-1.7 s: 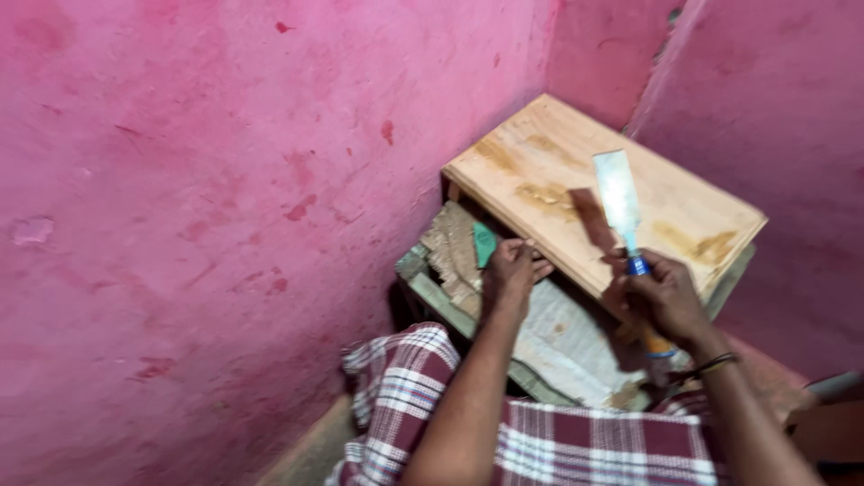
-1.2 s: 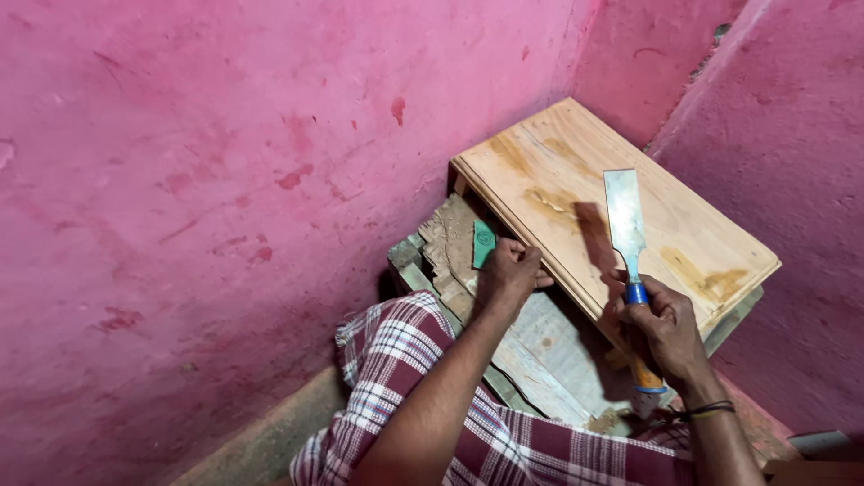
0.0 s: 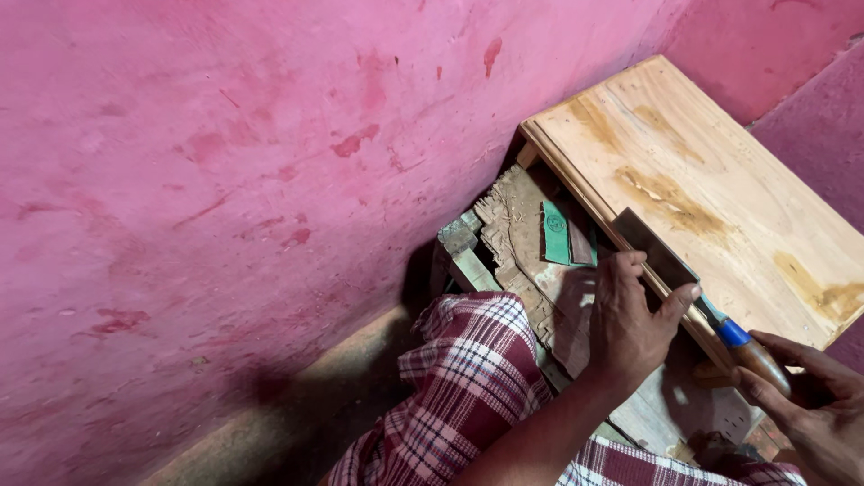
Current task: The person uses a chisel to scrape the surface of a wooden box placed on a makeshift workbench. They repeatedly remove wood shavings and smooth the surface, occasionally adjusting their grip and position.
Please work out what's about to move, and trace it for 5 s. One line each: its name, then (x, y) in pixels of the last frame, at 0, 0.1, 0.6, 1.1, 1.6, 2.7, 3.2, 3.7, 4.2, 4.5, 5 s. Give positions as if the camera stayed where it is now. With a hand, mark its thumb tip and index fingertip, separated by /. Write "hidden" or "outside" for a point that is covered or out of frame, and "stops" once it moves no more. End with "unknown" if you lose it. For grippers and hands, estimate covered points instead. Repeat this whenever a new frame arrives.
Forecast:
chisel with blue collar and wooden handle: (717, 319) (720, 317) (724, 332) (725, 342) (732, 336) (727, 349) (727, 336) (722, 336) (717, 331) (729, 343) (714, 333)
left hand: (703, 290)/(638, 258) (709, 296)/(632, 249) (730, 327)/(643, 248) (740, 330)/(644, 250) (741, 322)/(645, 253) (728, 336)/(642, 274) (732, 330)/(642, 268) (725, 323)/(638, 261) (733, 329)/(637, 261) (741, 332)/(645, 266) (704, 310)/(637, 254)
right hand: (739, 378)/(757, 340) (741, 376)/(761, 340) (744, 388)/(766, 360) (754, 425)/(766, 370) (764, 423)/(774, 365) (748, 401)/(773, 364) (748, 415)/(771, 372) (744, 405)/(755, 371) (740, 410)/(756, 369) (746, 418)/(763, 377) (740, 411)/(759, 375)

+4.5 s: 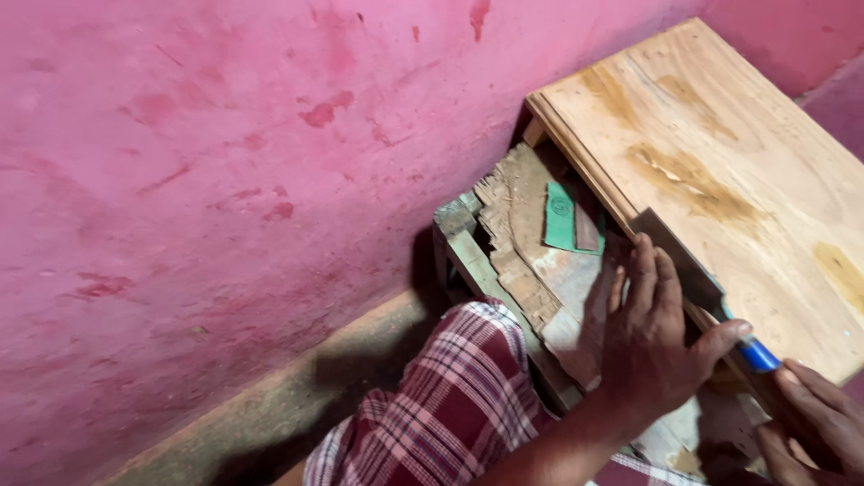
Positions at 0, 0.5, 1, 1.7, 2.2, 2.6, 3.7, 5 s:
chisel with blue collar and wooden handle: (741, 337) (724, 325) (741, 348) (690, 354) (703, 350) (696, 343) (706, 360) (695, 331)
left hand: (751, 324)/(650, 249) (710, 298)/(642, 236) (618, 243)/(616, 249) (648, 259)/(626, 293) (652, 255)/(639, 280) (645, 247)/(621, 268) (654, 251)/(653, 273) (642, 243)/(632, 278)
right hand: (757, 421)/(779, 377) (750, 413)/(774, 374) (761, 439)/(781, 388) (705, 424)/(730, 386) (726, 426)/(730, 384) (719, 419)/(726, 372) (724, 430)/(738, 385) (725, 412)/(734, 362)

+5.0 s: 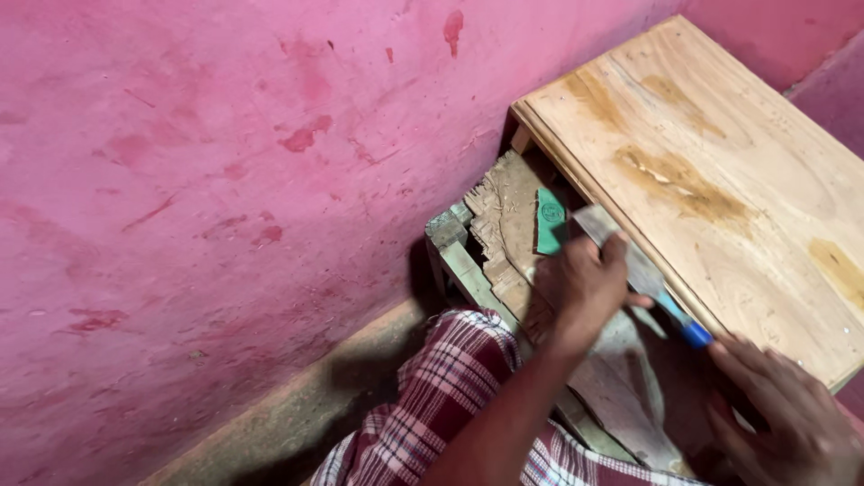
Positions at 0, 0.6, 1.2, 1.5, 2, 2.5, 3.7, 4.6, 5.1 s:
chisel with blue collar and wooden handle: (682, 320) (674, 310) (677, 311) (671, 317) (671, 309) (664, 295) (750, 289) stops
left hand: (625, 234)/(618, 270) (616, 218)/(601, 239) (617, 220)/(610, 262) (615, 217)/(616, 236) (609, 214)/(605, 251) (605, 212)/(600, 249) (571, 185)/(564, 177) (554, 182)/(554, 194) (614, 213)/(608, 240)
right hand: (716, 400)/(722, 349) (706, 395)/(710, 340) (706, 384)/(718, 334) (688, 389)/(702, 334) (700, 384)/(709, 332) (694, 367)/(707, 322) (743, 363)/(786, 335) stops

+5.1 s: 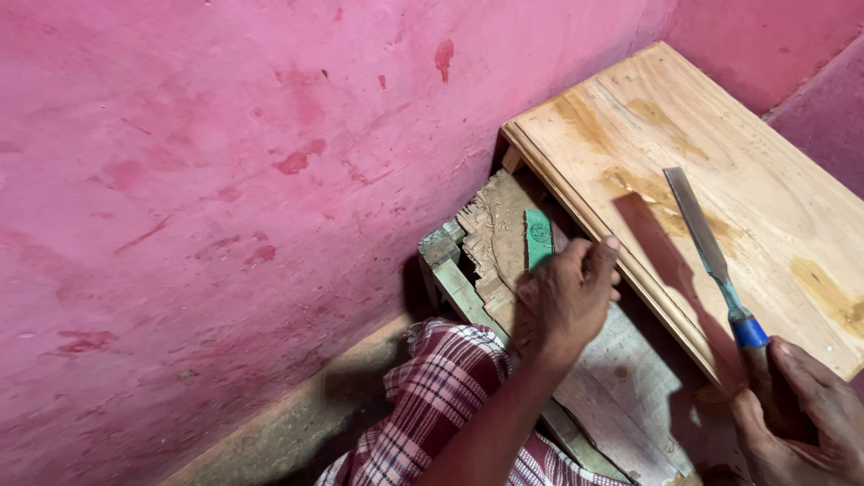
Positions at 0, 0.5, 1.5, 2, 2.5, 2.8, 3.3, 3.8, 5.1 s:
chisel with blue collar and wooden handle: (737, 311) (693, 327) (694, 319) (690, 321) (683, 314) (689, 318) (684, 314) (689, 323) (672, 305)
left hand: (608, 241)/(603, 266) (648, 255)/(649, 267) (709, 315)/(611, 249) (707, 312)/(607, 250) (696, 305)/(602, 241) (702, 317)/(605, 252) (693, 306)/(599, 240) (710, 322)/(605, 243) (673, 287)/(581, 222)
right hand: (739, 386)/(777, 364) (712, 405)/(726, 356) (724, 389)/(728, 348) (712, 384)/(721, 351) (714, 382)/(722, 346) (716, 379)/(727, 341) (717, 383)/(720, 354) (719, 388)/(725, 351) (696, 371)/(706, 327)

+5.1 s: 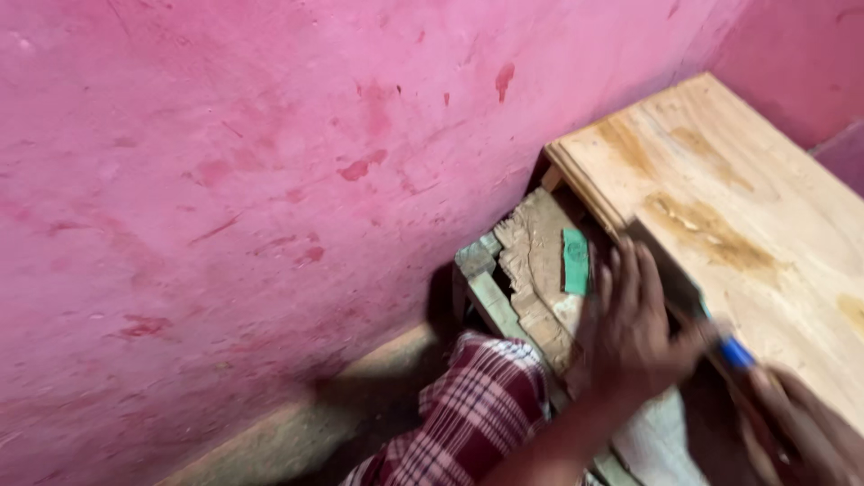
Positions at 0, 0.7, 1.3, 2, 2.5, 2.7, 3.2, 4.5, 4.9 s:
chisel with blue collar and wooden handle: (720, 336) (709, 327) (700, 312) (711, 336) (709, 327) (711, 343) (717, 321) (705, 348) (714, 341)
left hand: (726, 319)/(628, 244) (719, 318)/(634, 249) (703, 299)/(622, 234) (719, 322)/(633, 248) (713, 318)/(630, 245) (720, 327)/(635, 249) (721, 305)/(634, 232) (722, 330)/(624, 246) (724, 323)/(629, 245)
right hand: (737, 405)/(754, 361) (735, 398)/(750, 362) (729, 391)/(745, 354) (730, 387)/(747, 359) (728, 394)/(750, 360) (729, 396)/(747, 359) (735, 389)/(761, 357) (724, 410)/(739, 370) (729, 380)/(747, 356)

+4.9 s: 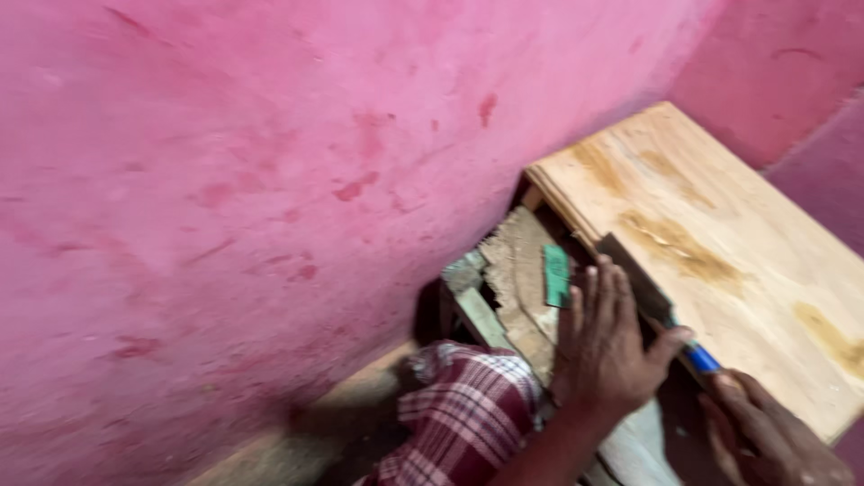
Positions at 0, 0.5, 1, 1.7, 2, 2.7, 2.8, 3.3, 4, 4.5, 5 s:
chisel with blue collar and wooden handle: (689, 344) (688, 331) (683, 338) (667, 345) (663, 340) (646, 324) (654, 347) (646, 320) (653, 328) (641, 308) (634, 301)
left hand: (696, 327)/(607, 257) (682, 313)/(605, 255) (636, 278)/(589, 261) (612, 266)/(604, 282) (611, 264)/(602, 278) (598, 254)/(596, 268) (600, 264)/(598, 268) (594, 253)/(589, 264) (598, 249)/(595, 266) (592, 238)/(592, 249) (589, 232)/(585, 243)
right hand: (704, 381)/(718, 356) (708, 387)/(721, 351) (710, 391)/(734, 368) (697, 426)/(703, 375) (695, 420)/(694, 364) (680, 405)/(682, 355) (677, 422)/(677, 360) (675, 393)/(682, 347) (679, 393)/(684, 347) (671, 378)/(677, 334) (665, 372)/(669, 323)

